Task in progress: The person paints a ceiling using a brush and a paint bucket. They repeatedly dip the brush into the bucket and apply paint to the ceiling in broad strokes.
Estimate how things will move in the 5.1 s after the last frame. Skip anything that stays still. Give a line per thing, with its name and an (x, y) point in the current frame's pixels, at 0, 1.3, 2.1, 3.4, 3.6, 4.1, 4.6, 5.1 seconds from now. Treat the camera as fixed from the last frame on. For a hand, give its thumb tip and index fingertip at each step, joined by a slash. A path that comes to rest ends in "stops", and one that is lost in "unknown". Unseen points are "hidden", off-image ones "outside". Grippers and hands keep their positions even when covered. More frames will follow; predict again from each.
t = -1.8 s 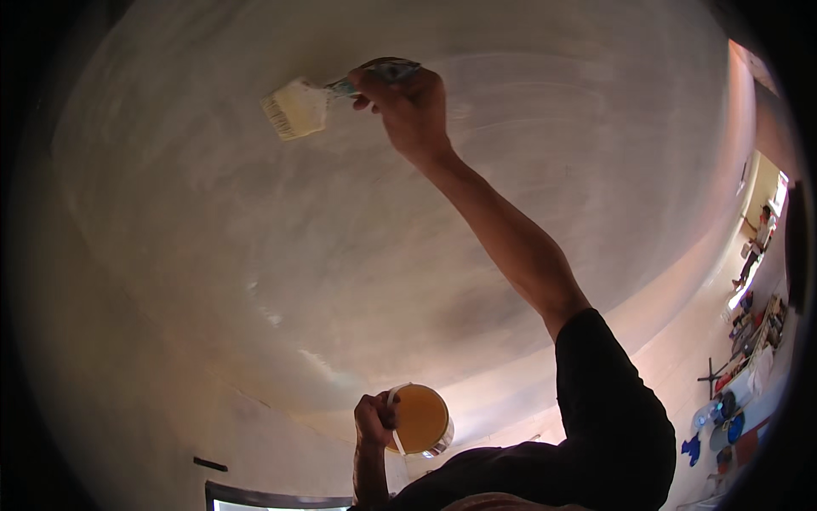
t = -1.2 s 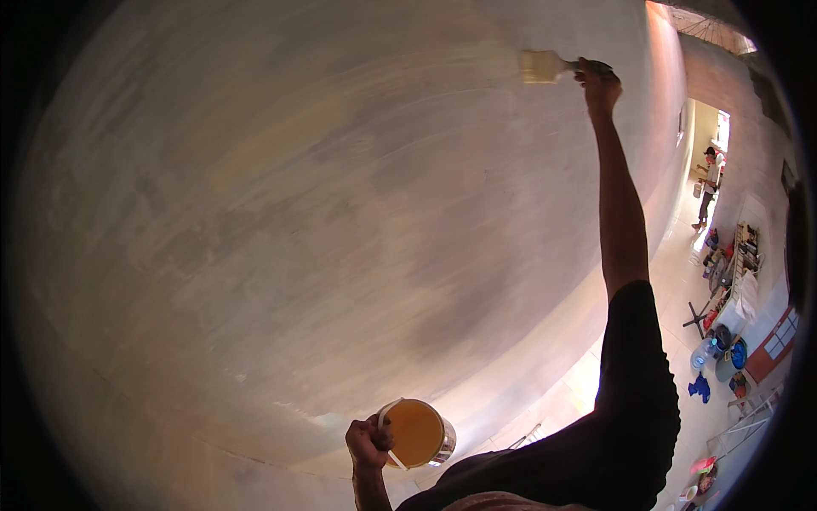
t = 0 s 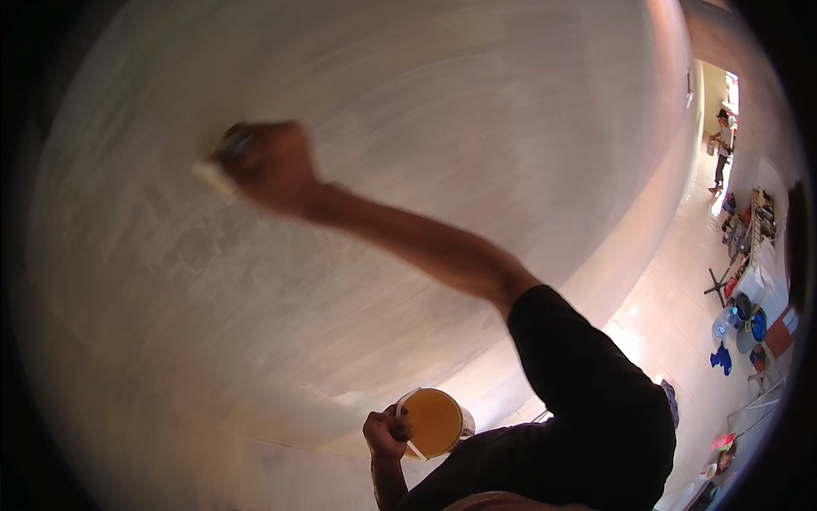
wide paint brush: (222, 164) (144, 248) (592, 28) (420, 398) (422, 403) (426, 410) stops
small paint bucket with white handle: (433, 423) (433, 424) (431, 425) (399, 427) (399, 428) (399, 431) (400, 426) (406, 424)
left hand: (385, 413)/(404, 409) (383, 414)/(402, 410) (379, 415)/(400, 414) (369, 417)/(389, 412) stops
right hand: (221, 157)/(233, 154) (149, 257)/(156, 250) (606, 21)/(609, 28) (424, 387)/(425, 388) (424, 411)/(422, 401) (429, 414)/(422, 404) (423, 413)/(416, 405) (424, 417)/(422, 408)

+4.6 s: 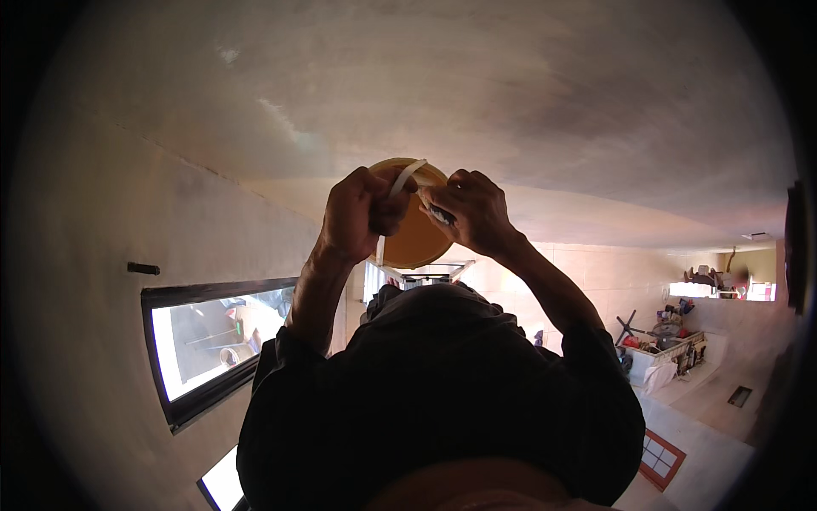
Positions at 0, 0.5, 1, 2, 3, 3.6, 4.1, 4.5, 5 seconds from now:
left hand: (378, 176)/(410, 185) (378, 176)/(413, 180) (373, 177)/(404, 185) (378, 173)/(410, 179) (355, 171)/(382, 178) (351, 170)/(377, 177) stops

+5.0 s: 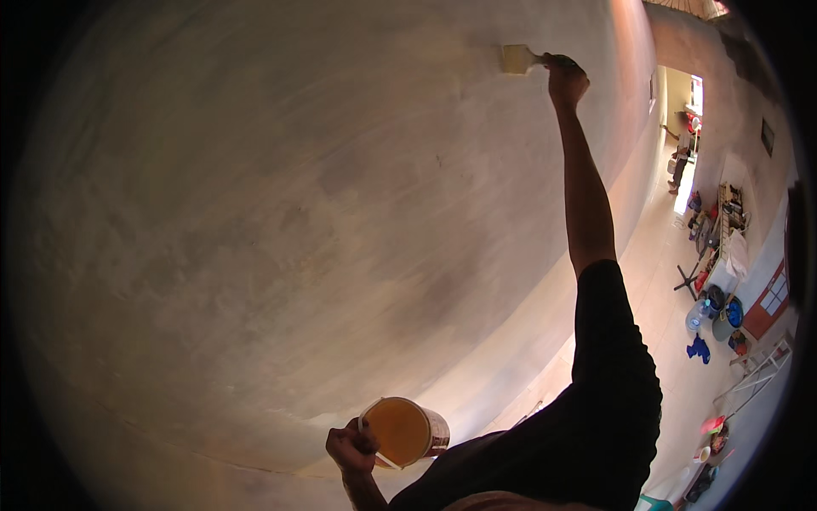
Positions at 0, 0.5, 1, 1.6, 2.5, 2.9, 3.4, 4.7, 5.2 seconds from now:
wide paint brush: (535, 60) (320, 126) (244, 222) (520, 84) (314, 145) (536, 73) (459, 225) (409, 413) (408, 414)
small paint bucket with white handle: (403, 432) (401, 432) (404, 432) (403, 430) (405, 432) (405, 431) (398, 433) (387, 430) (396, 429)
left hand: (343, 426)/(365, 423) (350, 428)/(369, 422) (351, 427)/(370, 420) (351, 426)/(370, 421) (350, 425)/(370, 422) (353, 426)/(373, 420) (352, 424)/(374, 415) (363, 422)/(383, 412) (361, 424)/(382, 413)
right hand: (546, 55)/(550, 56) (320, 140)/(323, 140) (248, 214)/(252, 205) (521, 79)/(533, 87) (321, 136)/(329, 131) (551, 69)/(553, 72) (494, 213)/(492, 207) (413, 417)/(407, 408) (408, 422)/(409, 412)

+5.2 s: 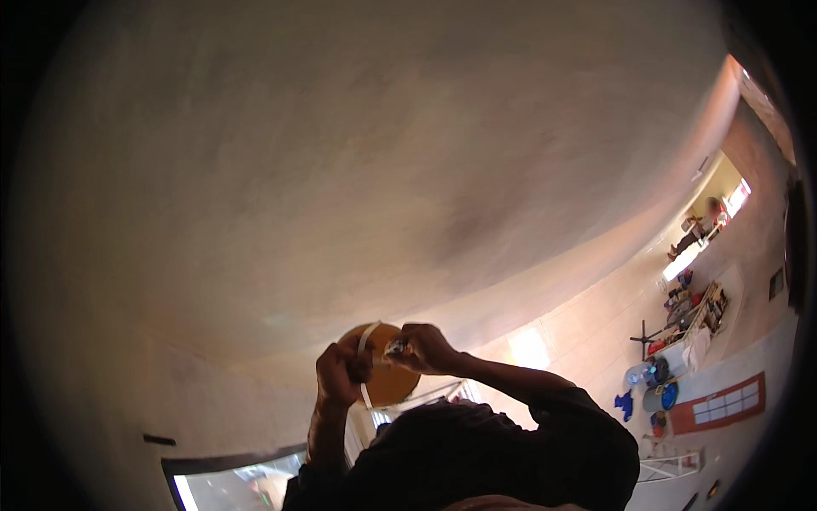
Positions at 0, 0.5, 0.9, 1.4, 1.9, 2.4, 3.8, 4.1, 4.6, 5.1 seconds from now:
left hand: (342, 347)/(369, 341) (347, 352)/(374, 345) (348, 354)/(372, 354) (342, 335)/(368, 340) (342, 338)/(371, 344) (345, 334)/(370, 342) (356, 344)/(378, 345) (355, 340)/(376, 347) (356, 335)/(380, 333) (358, 335)/(384, 328)

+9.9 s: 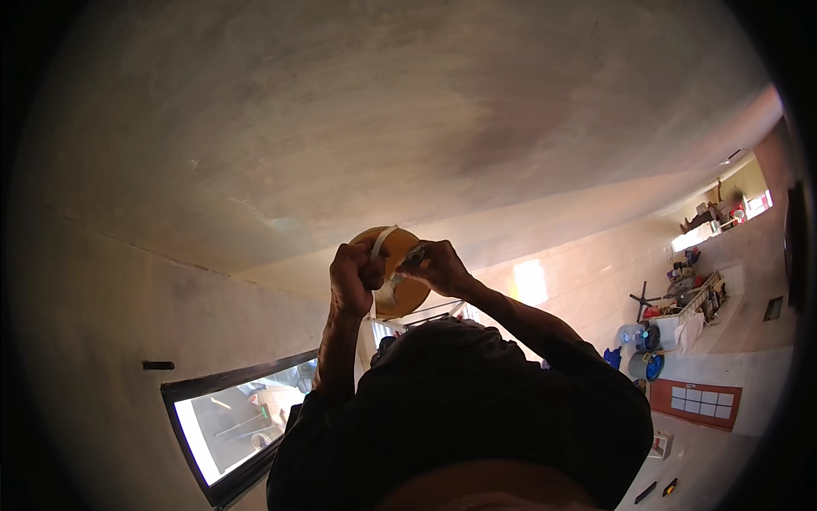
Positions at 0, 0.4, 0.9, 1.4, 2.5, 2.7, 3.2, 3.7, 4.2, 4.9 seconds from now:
wide paint brush: (403, 268) (406, 253) (400, 271) (402, 250) (404, 255) (400, 270) (537, 104) outside (693, 69) outside
small paint bucket with white handle: (389, 273) (389, 274) (388, 271) (389, 274) (390, 273) (388, 275) (393, 273) (393, 279) (402, 275) (405, 281)
left hand: (356, 242)/(383, 249) (353, 248)/(382, 255) (353, 241)/(381, 246) (351, 246)/(381, 255) (349, 244)/(373, 248) (351, 241)/(374, 254) (340, 244)/(366, 252) (329, 243)/(355, 248) (341, 241)/(366, 248) (335, 238)/(364, 247)
right hand: (402, 271)/(404, 262) (409, 261)/(409, 249) (398, 274)/(401, 267) (407, 260)/(407, 248) (403, 261)/(406, 249) (397, 273)/(403, 260) (574, 116)/(572, 113) (608, 20)/(610, 16) (702, 75)/(704, 78) outside

